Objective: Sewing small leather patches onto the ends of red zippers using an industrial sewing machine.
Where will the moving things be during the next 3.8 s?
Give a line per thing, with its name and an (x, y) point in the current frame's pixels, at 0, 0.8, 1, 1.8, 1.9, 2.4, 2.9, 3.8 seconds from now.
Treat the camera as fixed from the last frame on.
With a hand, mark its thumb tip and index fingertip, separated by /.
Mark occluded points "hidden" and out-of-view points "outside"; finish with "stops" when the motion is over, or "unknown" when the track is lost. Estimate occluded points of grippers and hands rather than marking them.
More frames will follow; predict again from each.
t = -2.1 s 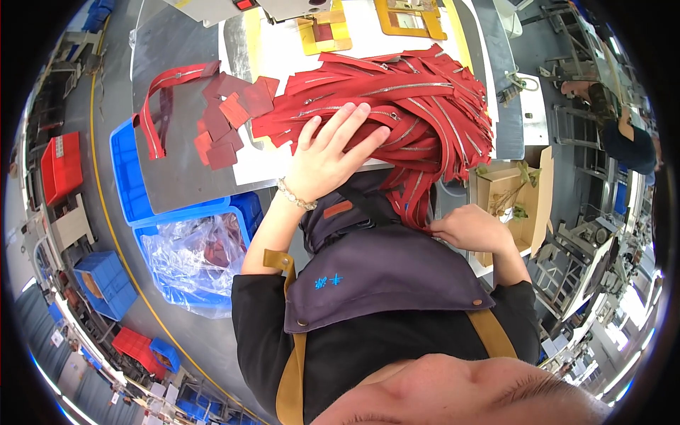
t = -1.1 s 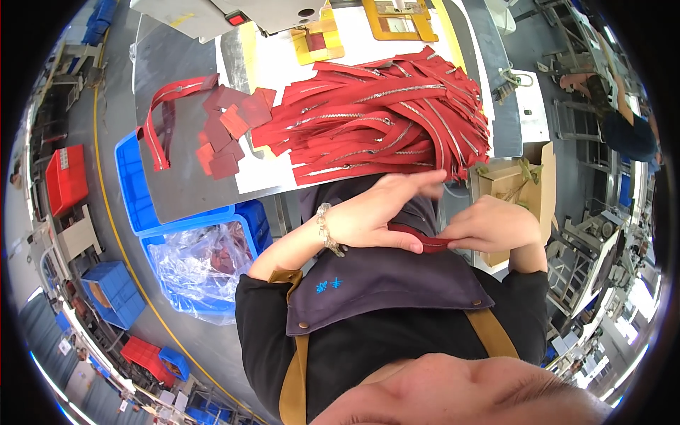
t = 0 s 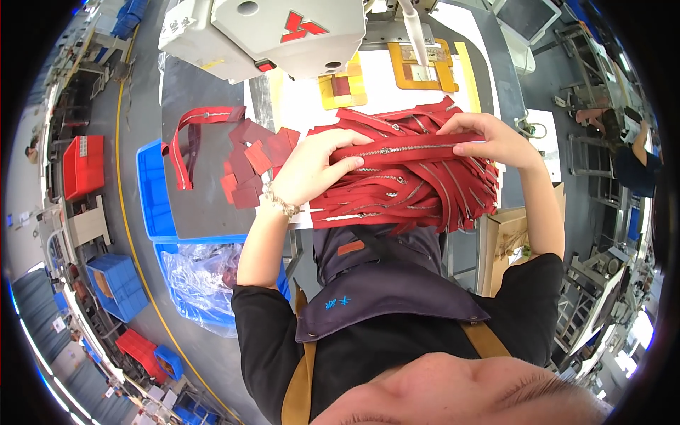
red zipper with metal teeth: (404, 150) (389, 87) (385, 86) (397, 82) (398, 83) (406, 80) (469, 69) (457, 80)
left hand: (358, 158)/(365, 142) (370, 128)/(368, 99) (388, 156)/(379, 109) (398, 163)/(377, 103) (398, 163)/(377, 102) (390, 164)/(377, 107) (383, 185)/(375, 119) (371, 197)/(369, 126)
right hand: (456, 151)/(447, 142) (404, 71)/(415, 80) (404, 69)/(416, 79) (432, 68)/(437, 67) (441, 69)/(449, 63) (377, 62)/(367, 48) (402, 97)/(380, 87) (397, 112)/(378, 95)

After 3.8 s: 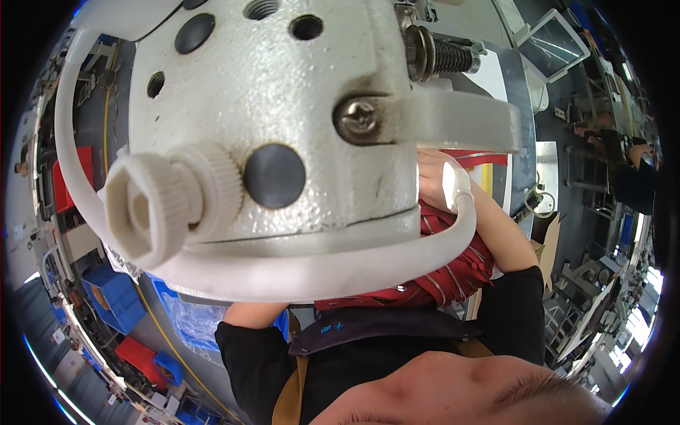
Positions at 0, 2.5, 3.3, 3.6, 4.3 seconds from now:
right hand: (401, 190)/(383, 170) (404, 192)/(384, 171) (408, 196)/(391, 170) stops

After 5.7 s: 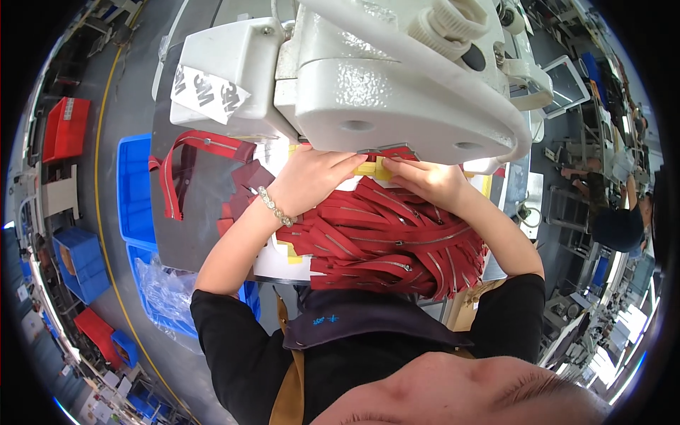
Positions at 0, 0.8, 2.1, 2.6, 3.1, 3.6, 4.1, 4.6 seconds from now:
red zipper with metal teeth: (499, 171) (500, 171) (452, 159) (444, 157) (444, 157) (490, 163) (445, 157) (444, 158)
left hand: (348, 174)/(360, 158) (346, 175)/(362, 158) (349, 175)/(365, 157) (342, 170)/(357, 154) (335, 168)/(355, 153) (315, 174)/(343, 156) (322, 173)/(343, 150) (328, 176)/(343, 153)
right hand: (401, 184)/(394, 164) (400, 179)/(392, 163) (393, 178)/(384, 163) (387, 173)/(381, 164) (387, 175)/(380, 163) (387, 178)/(385, 171) stops

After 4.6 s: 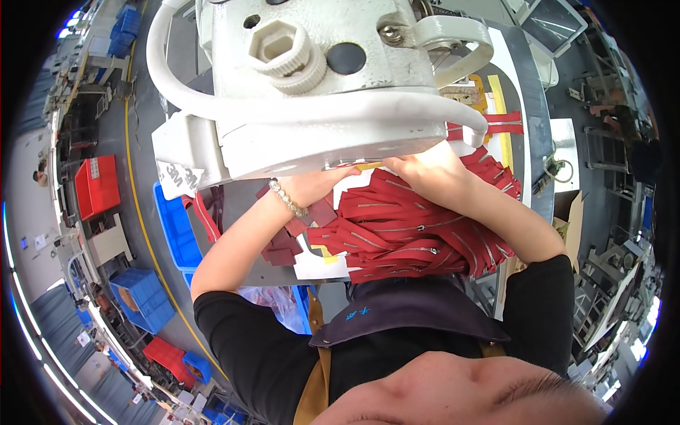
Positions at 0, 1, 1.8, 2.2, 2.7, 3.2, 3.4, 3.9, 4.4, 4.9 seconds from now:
left hand: (348, 173)/(356, 148) (360, 175)/(363, 144) (362, 167)/(361, 146) (350, 163)/(354, 148) (362, 169)/(367, 143) (361, 166)/(366, 141) (359, 165)/(365, 139) stops

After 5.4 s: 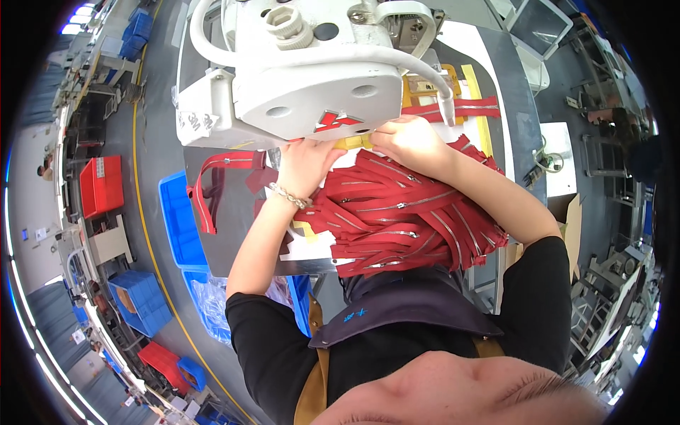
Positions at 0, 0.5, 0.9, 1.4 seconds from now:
left hand: (340, 155)/(335, 134) (340, 140)/(337, 115) (344, 141)/(344, 120) (355, 163)/(343, 132)
right hand: (379, 152)/(380, 142) (384, 141)/(385, 131) (386, 139)/(387, 132) (390, 159)/(396, 153)

